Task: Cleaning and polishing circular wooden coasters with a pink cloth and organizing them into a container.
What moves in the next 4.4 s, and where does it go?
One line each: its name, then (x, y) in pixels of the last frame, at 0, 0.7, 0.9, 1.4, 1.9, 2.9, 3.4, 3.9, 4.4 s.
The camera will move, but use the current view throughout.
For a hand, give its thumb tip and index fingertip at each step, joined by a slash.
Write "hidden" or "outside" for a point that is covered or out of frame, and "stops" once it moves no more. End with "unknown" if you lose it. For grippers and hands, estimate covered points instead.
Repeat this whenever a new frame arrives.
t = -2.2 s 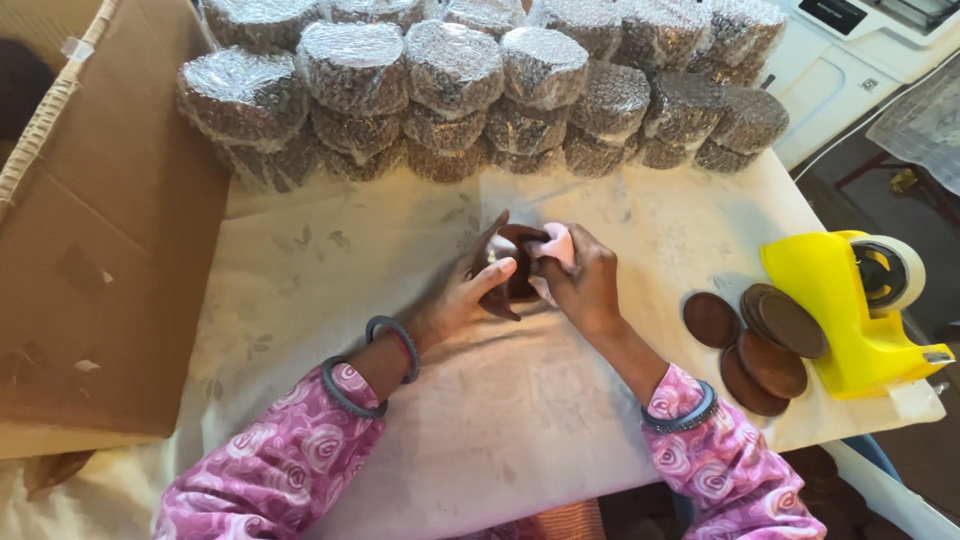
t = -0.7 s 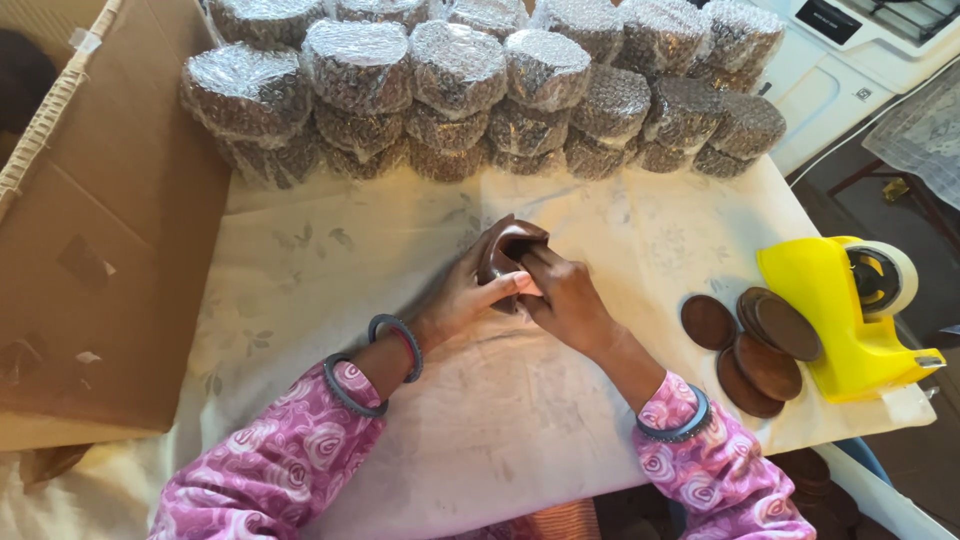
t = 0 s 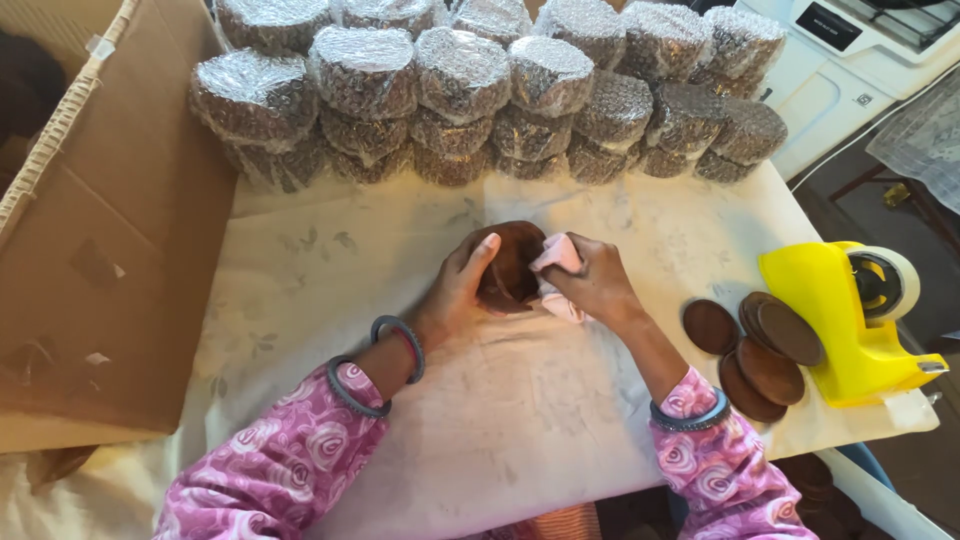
wooden coaster holder: (510, 267) (518, 270) (521, 275) (524, 282) (530, 284) (526, 284) (520, 280) (522, 281) (531, 276)
pink cloth: (558, 267) (567, 269) (586, 255) (642, 230) (689, 252) (661, 243) stops
left hand: (493, 236)/(518, 232) (498, 253)/(487, 231) (491, 253)/(488, 228) (512, 266)/(499, 231) (538, 325)/(520, 227) (538, 324)/(524, 234) (528, 322)/(525, 230) (533, 318)/(525, 237) (542, 313)/(523, 229)
right hand: (544, 270)/(547, 252) (547, 256)/(569, 251) (568, 242)/(591, 242) (627, 252)/(654, 212) (624, 242)/(637, 209) (822, 385)/(832, 366) (829, 536)/(833, 524) (757, 501)/(759, 450) (758, 492)/(752, 457)

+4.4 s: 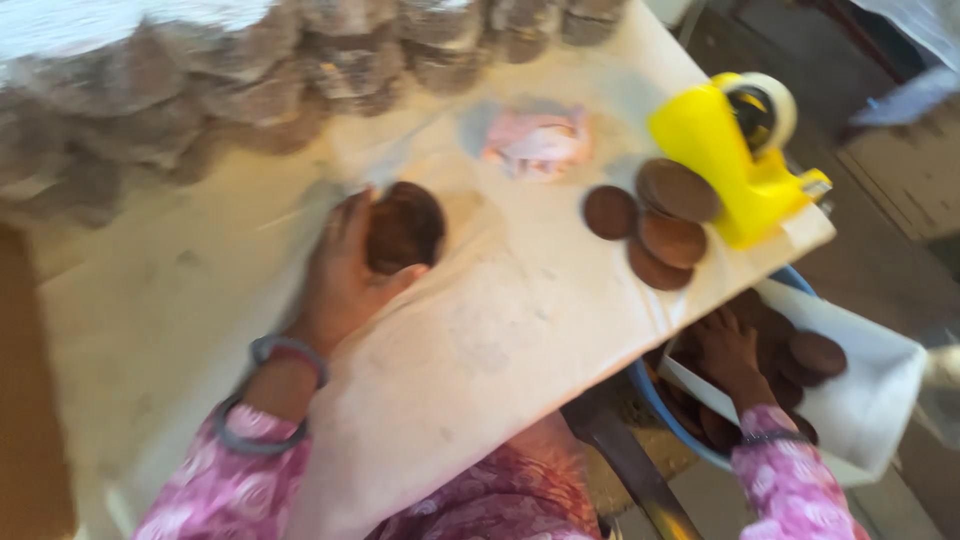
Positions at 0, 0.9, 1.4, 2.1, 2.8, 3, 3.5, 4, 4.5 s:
wooden coaster holder: (401, 231) (376, 225) (376, 225) (321, 258) (275, 285) stops
pink cloth: (535, 143) (535, 143) (531, 147) (404, 224) (418, 193) (407, 223) (420, 205) (432, 203) (441, 199)
round wooden coaster: hidden (691, 309) (463, 291) (483, 309) (406, 223) (394, 205) (402, 212) (404, 213) (414, 223)
left hand: (421, 271)/(365, 184) (414, 248)/(334, 151) (434, 255)/(450, 235) (472, 293)/(475, 258) (371, 194)/(404, 180) (360, 190)/(396, 167) (371, 187)/(413, 171) (365, 186)/(404, 164) (399, 191)/(427, 207)
right hand: (701, 354)/(691, 323) (684, 315)/(687, 291) (494, 194)/(513, 147) (406, 240)/(379, 214) (426, 223)/(397, 188) (418, 243)/(380, 211) (421, 226)/(396, 208) (433, 222)/(414, 211) (438, 202)/(410, 169)

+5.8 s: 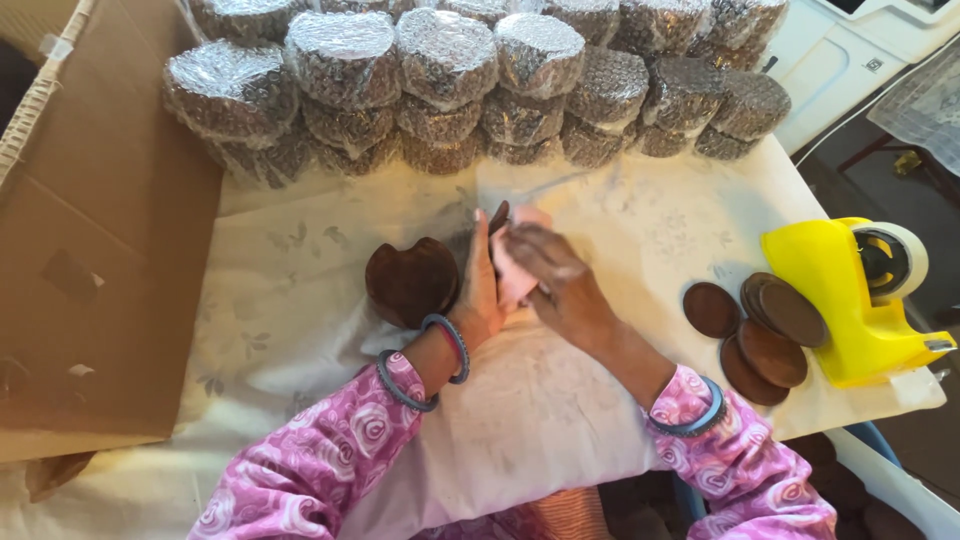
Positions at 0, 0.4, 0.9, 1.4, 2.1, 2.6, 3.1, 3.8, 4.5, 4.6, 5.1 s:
pink cloth: (514, 262) (544, 245) (570, 240) (579, 245) (550, 252) (527, 267) (545, 237) (579, 239) (544, 252) (542, 252) (599, 227)
round wooden coaster: (499, 237) (521, 242) (537, 238) (546, 252) (522, 218) (508, 239) (518, 247) (540, 230) (405, 276) (404, 280) (411, 285)
left hand: (478, 214)/(526, 218) (533, 237)/(549, 260) (538, 239)/(554, 222) (536, 239)/(538, 225) (495, 225)/(505, 231) (479, 214)/(523, 205) (511, 226)/(526, 204) (533, 235)/(534, 231) (410, 244)/(405, 241) (409, 255)/(407, 249) (394, 247)/(412, 223)
right hand: (534, 282)/(513, 236) (549, 255)/(543, 210) (574, 228)/(560, 218) (581, 246)/(573, 213) (547, 251)/(544, 234) (540, 273)/(518, 232) (551, 244)/(556, 211) (573, 235)/(572, 221) (549, 263)/(553, 241) (548, 264)/(551, 242) (584, 231)/(615, 178)

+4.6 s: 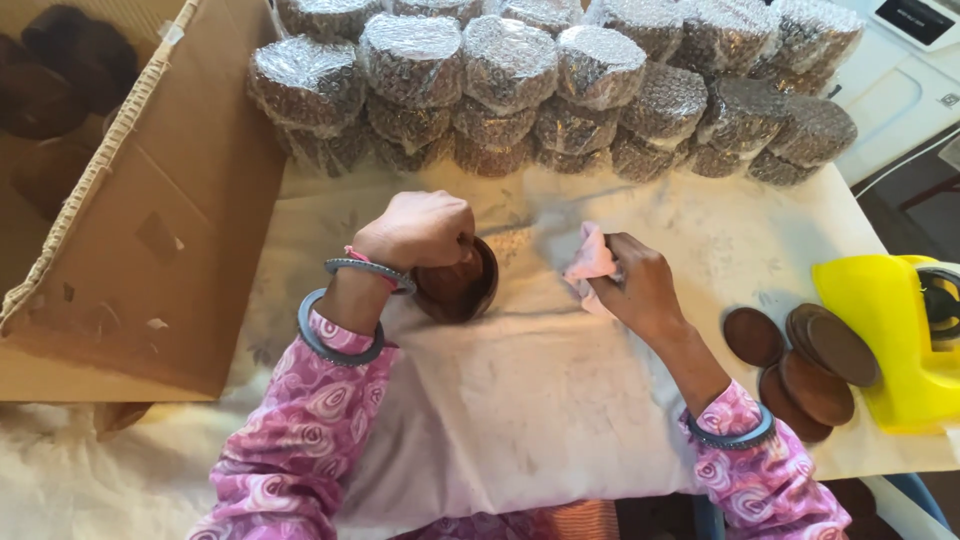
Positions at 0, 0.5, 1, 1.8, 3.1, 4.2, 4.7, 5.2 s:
pink cloth: (588, 261) (649, 241) (608, 255) (661, 260) stops
round wooden coaster: hidden hidden hidden outside outside (886, 503) (720, 358) (720, 358)
left hand: (459, 251)/(457, 246) (444, 244)/(463, 223) (565, 246)/(576, 218) (624, 344)/(642, 312) (621, 346)/(639, 320) stops
right hand: (593, 273)/(598, 251) (633, 243)/(669, 194) (612, 281)/(618, 225) (708, 437)/(702, 399) outside (912, 517)/(916, 502) (816, 413)/(816, 401) (765, 522)/(779, 475)

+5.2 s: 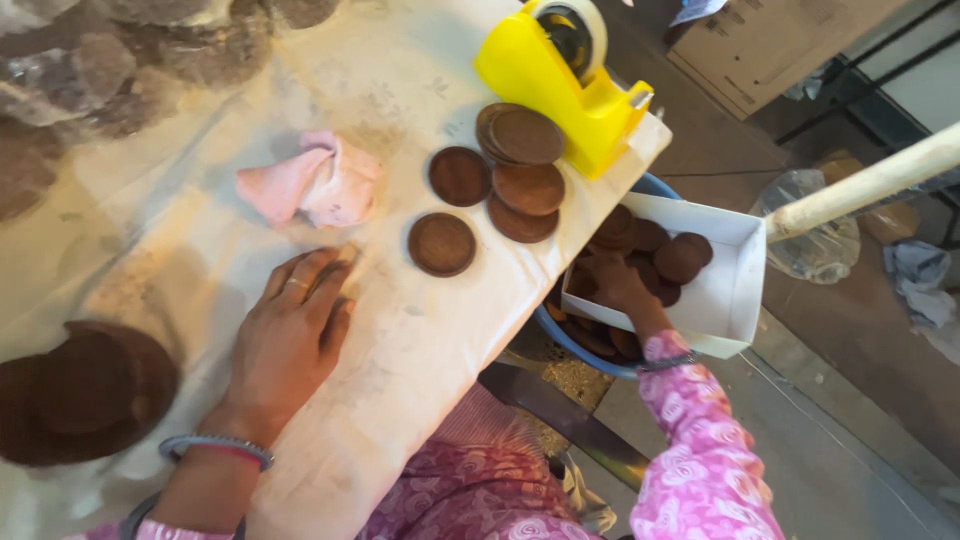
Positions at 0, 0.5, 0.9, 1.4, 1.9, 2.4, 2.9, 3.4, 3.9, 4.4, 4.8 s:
right hand: (586, 300)/(577, 257) (669, 240)/(674, 233) (664, 244)/(699, 221) (692, 223)/(707, 225) (644, 225)/(671, 205) (643, 240)/(651, 214) (648, 256)/(650, 235) (645, 271)/(642, 247) (709, 264)/(718, 246) (636, 264)/(649, 220) (620, 271)/(642, 217)

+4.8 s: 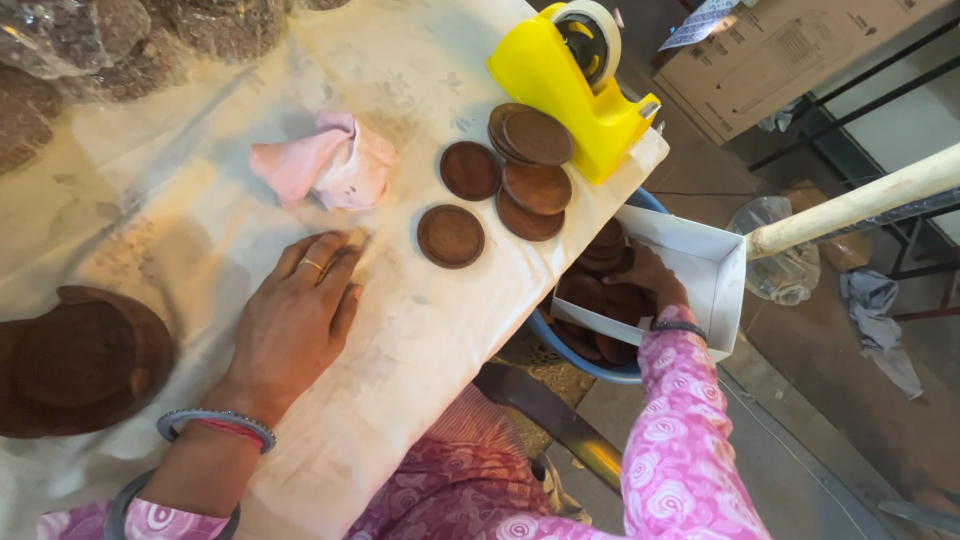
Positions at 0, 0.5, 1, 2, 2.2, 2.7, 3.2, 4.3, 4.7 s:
pink cloth: (329, 162) (329, 162) (329, 162) (329, 162) (329, 162) (329, 162) (329, 162) (197, 265) (233, 218)
stack of wooden coasters: hidden (629, 260) (668, 247) (411, 191) (404, 186) (417, 206) stops
round wooden coaster: hidden hidden hidden hidden hidden (483, 166) (300, 254) (217, 264) (263, 247)
left hand: (357, 290)/(354, 251) (351, 288)/(347, 247) (357, 290)/(356, 250) (354, 290)/(354, 251) (354, 292)/(353, 255) (352, 295)/(351, 257) (243, 219)/(326, 204) (148, 230)/(242, 196) (197, 223)/(252, 192)
right hand: (605, 283)/(628, 233) (621, 273)/(631, 242) (657, 257)/(675, 221) (450, 196)/(451, 156) (415, 225)/(413, 177) (491, 150)/(478, 136) (298, 310)/(275, 233) (226, 312)/(154, 256) (275, 245)/(192, 207)

